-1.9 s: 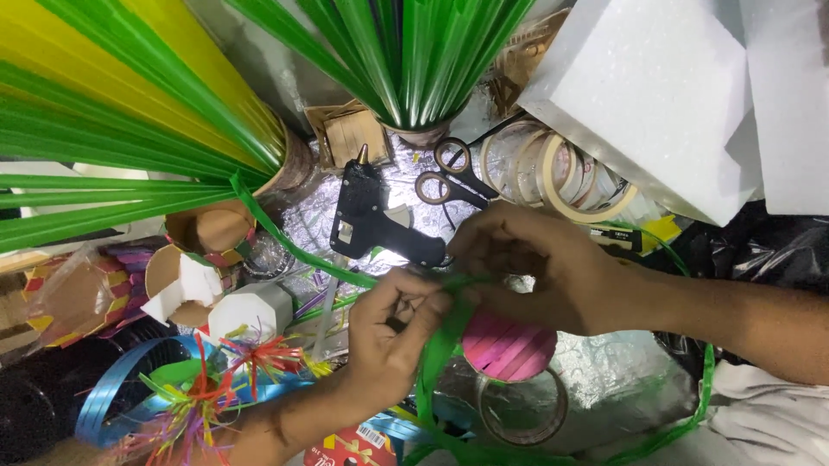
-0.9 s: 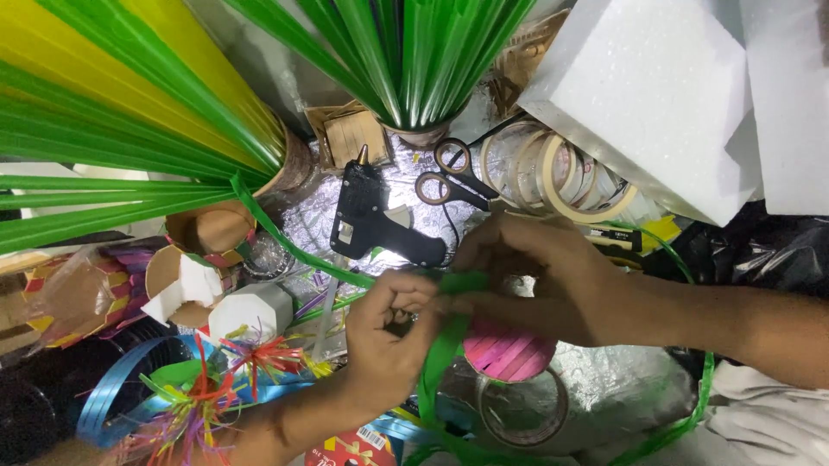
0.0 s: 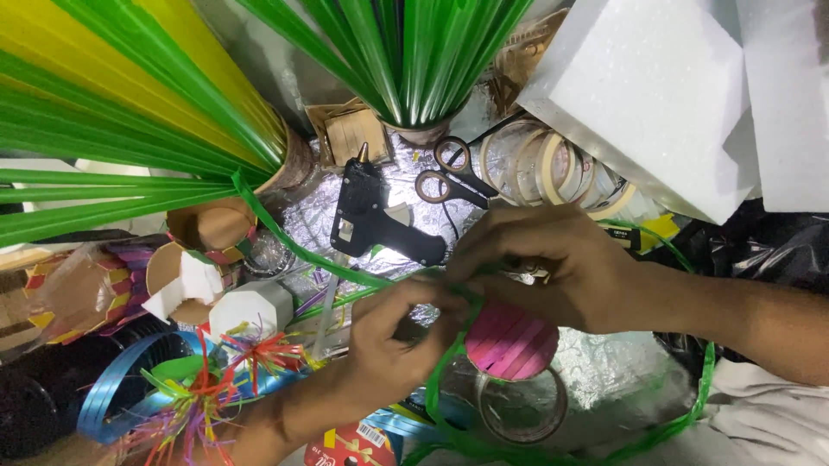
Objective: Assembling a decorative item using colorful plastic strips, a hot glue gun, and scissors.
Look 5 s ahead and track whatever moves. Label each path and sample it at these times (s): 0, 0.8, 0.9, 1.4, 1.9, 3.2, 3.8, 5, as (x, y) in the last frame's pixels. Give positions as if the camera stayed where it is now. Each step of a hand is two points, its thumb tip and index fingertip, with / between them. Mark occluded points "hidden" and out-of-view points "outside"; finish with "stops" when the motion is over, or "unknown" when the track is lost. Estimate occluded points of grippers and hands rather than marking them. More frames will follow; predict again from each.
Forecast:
long green plastic strip: (456, 339) (438, 323) (440, 323) (440, 324) (443, 327) (448, 325) (421, 308) (414, 318)
black-handled scissors: (469, 188) (469, 188) (469, 188) (469, 188) (481, 190) (552, 219) (573, 218) (535, 309)
left hand: (465, 308)/(459, 302) (442, 299)/(438, 264) (441, 300)/(435, 264) (442, 299)/(432, 253) (446, 304)/(432, 257) (452, 314)/(444, 272) (422, 293)/(411, 236) (416, 312)/(430, 260)
right hand: (468, 292)/(448, 279) (533, 242)/(503, 201) (551, 250)/(518, 211) (570, 240)/(557, 229) (513, 233)/(476, 202) (536, 235)/(555, 206) (705, 235)/(725, 261) (592, 361)/(531, 283)

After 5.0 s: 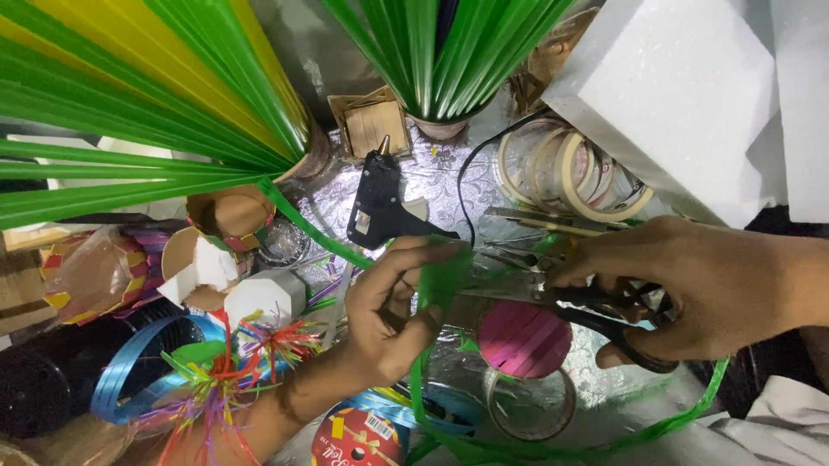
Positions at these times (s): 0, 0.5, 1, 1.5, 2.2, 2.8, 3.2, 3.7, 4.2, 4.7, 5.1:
long green plastic strip: (433, 311) (438, 305) (443, 304) (444, 303) (452, 305) (451, 302) (454, 304) (454, 304) (456, 306) (433, 355) (432, 398)
black-handled scissors: (563, 306) (552, 291) (552, 289) (553, 287) (553, 290) (558, 289) (558, 290) (558, 289) (557, 288) (599, 287) (579, 277)
small folded green plastic piece: hidden hidden hidden hidden hidden hidden hidden hidden hidden (452, 287) (440, 305)
left hand: (434, 305)/(451, 253) (446, 300)/(454, 247) (455, 302)/(459, 244) (455, 300)/(459, 246) (463, 304)/(473, 244) (464, 304)/(476, 242) (463, 310)/(481, 248) (465, 310)/(480, 247) (462, 314)/(485, 249) (451, 284)/(457, 262) (480, 314)/(457, 289)
right hand: (607, 361)/(548, 282) (605, 333)/(547, 275) (604, 328)/(546, 276) (603, 327)/(548, 271) (606, 333)/(548, 275) (608, 331)/(554, 275) (605, 336)/(553, 279) (608, 336)/(556, 277) (607, 334)/(554, 278) (648, 343)/(603, 273) (590, 339)/(569, 259)

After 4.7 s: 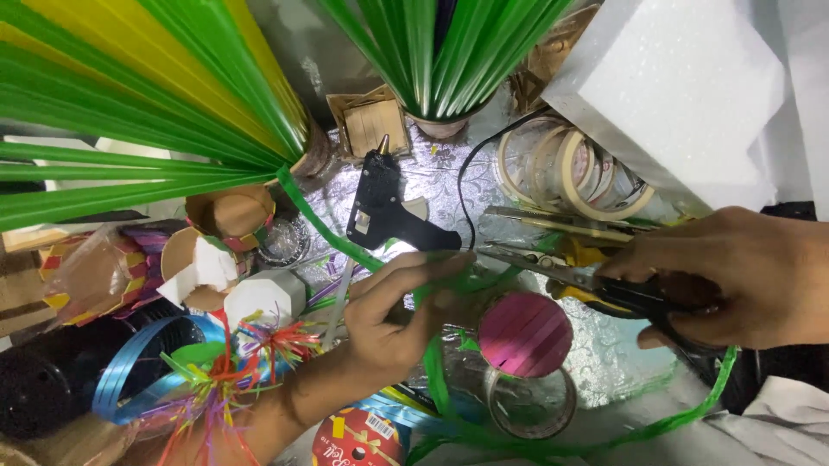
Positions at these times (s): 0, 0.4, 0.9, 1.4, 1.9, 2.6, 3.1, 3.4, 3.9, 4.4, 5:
long green plastic strip: (433, 356) (432, 399) (429, 390) (435, 377) (434, 368) (433, 338) (427, 344) (428, 347) (429, 357) (428, 356) (435, 343)
black-handled scissors: (598, 286) (581, 271) (492, 260) (517, 244) (516, 238) (498, 245) (513, 280) (503, 285) (526, 230) (534, 224) (507, 246)
small folded green plastic piece: (451, 287) (439, 305) (445, 303) (466, 285) (464, 267) (415, 234) (424, 243) (430, 249) (449, 276) (464, 268) (423, 263)
left hand: (450, 285)/(456, 262) (479, 314)/(456, 290) (479, 311)/(443, 276) (459, 292)/(464, 295) (466, 290)/(459, 279) (413, 258)/(410, 247) (426, 267)/(420, 259) (429, 269)/(424, 262) (460, 285)/(443, 252) (452, 277)/(436, 256) (436, 267)/(402, 229)
right hand: (648, 342)/(603, 272) (590, 339)/(569, 259) (479, 314)/(485, 272) (487, 293)/(518, 260) (484, 291)/(488, 251) (522, 285)/(500, 234) (519, 324)/(491, 267) (532, 327)/(499, 300) (483, 282)/(529, 252) (486, 277)/(502, 238) (482, 307)/(486, 234)

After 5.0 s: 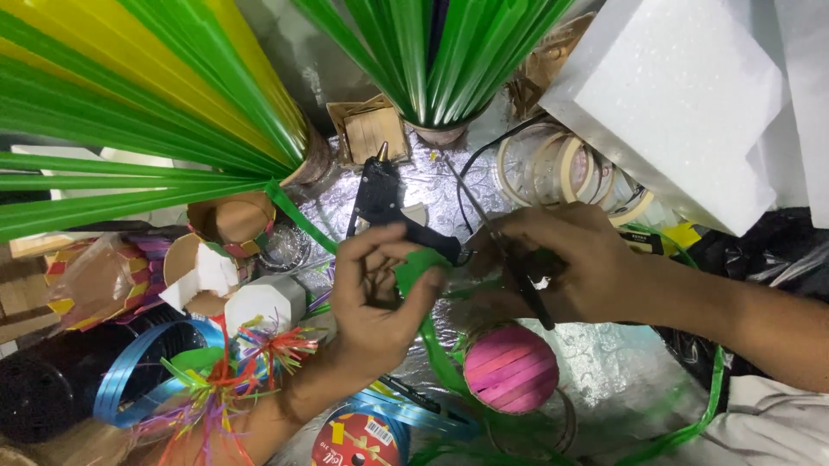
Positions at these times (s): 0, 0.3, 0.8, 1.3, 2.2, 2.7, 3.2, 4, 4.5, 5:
long green plastic strip: (434, 349) (438, 356) (433, 361) (430, 363) (432, 361) (432, 363) (434, 334) stops
black-handled scissors: (505, 252) (509, 240) (519, 232) (518, 237) (525, 232) (528, 228) (483, 257) (472, 262) stops
small folded green plastic piece: (422, 269) (438, 284) (453, 284) (455, 281) (449, 276) (453, 270) (419, 242) (418, 229) stops
left hand: (435, 273)/(401, 235) (437, 277)/(444, 273) (439, 279)/(440, 248) (449, 279)/(451, 269) (464, 289)/(447, 261) (461, 278)/(466, 276) (412, 255)/(400, 239) (412, 248)/(396, 227) (416, 247)/(399, 227) (419, 247)/(400, 226)
right hand: (480, 314)/(484, 241) (483, 310)/(477, 254) (486, 295)/(483, 255) (480, 290)/(515, 263) (482, 282)/(500, 247) (481, 272)/(497, 235) (472, 325)/(472, 247) (469, 359)/(463, 275) (469, 361)/(464, 278) (468, 359)/(469, 284)

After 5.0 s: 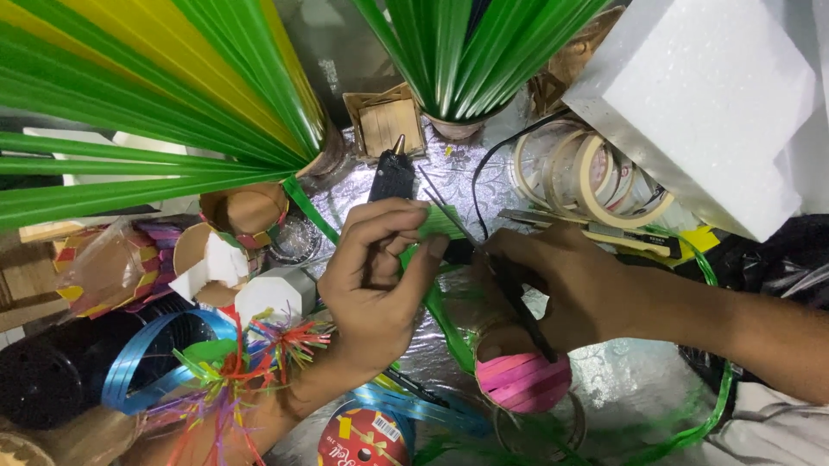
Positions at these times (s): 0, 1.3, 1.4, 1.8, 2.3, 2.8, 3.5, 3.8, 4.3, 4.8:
right hand: (482, 358)/(484, 282) (480, 356)/(480, 281) (479, 355)/(480, 282) (480, 354)/(482, 281) (476, 344)/(486, 281) (489, 364)/(485, 279) (489, 364)/(490, 282) (493, 367)/(485, 280) stops

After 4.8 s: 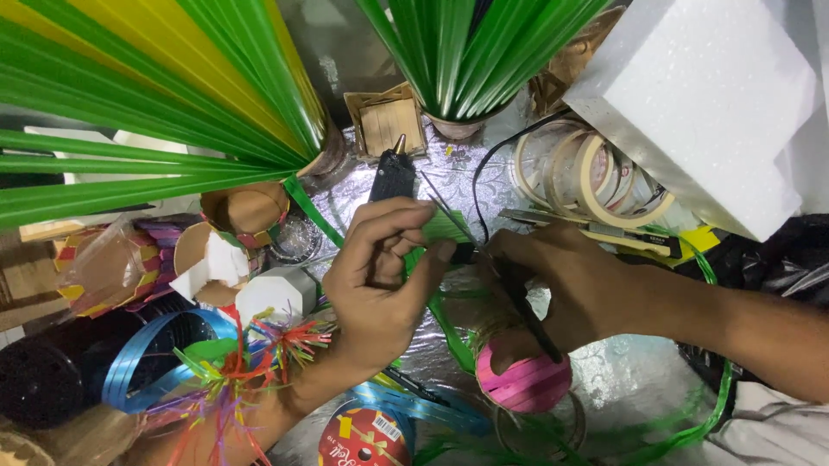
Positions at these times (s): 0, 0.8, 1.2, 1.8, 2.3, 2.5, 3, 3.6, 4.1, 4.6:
long green plastic strip: (451, 334) (452, 335) (452, 335) (452, 335) (452, 337) (446, 344) (440, 368) stops
left hand: (443, 245)/(424, 217) (442, 246)/(431, 241) (442, 241)/(436, 236) (441, 240)/(435, 232) (444, 241)/(437, 234) (440, 241)/(436, 233) (445, 242)/(437, 234) (443, 242)/(438, 243) (448, 246)/(445, 251) (448, 244)/(443, 250)
right hand: (497, 371)/(495, 281) (492, 362)/(490, 280) (492, 367)/(491, 279) (491, 364)/(493, 280) (492, 361)/(497, 278) (492, 361)/(496, 279) (490, 353)/(492, 276) (490, 358)/(492, 275) stops

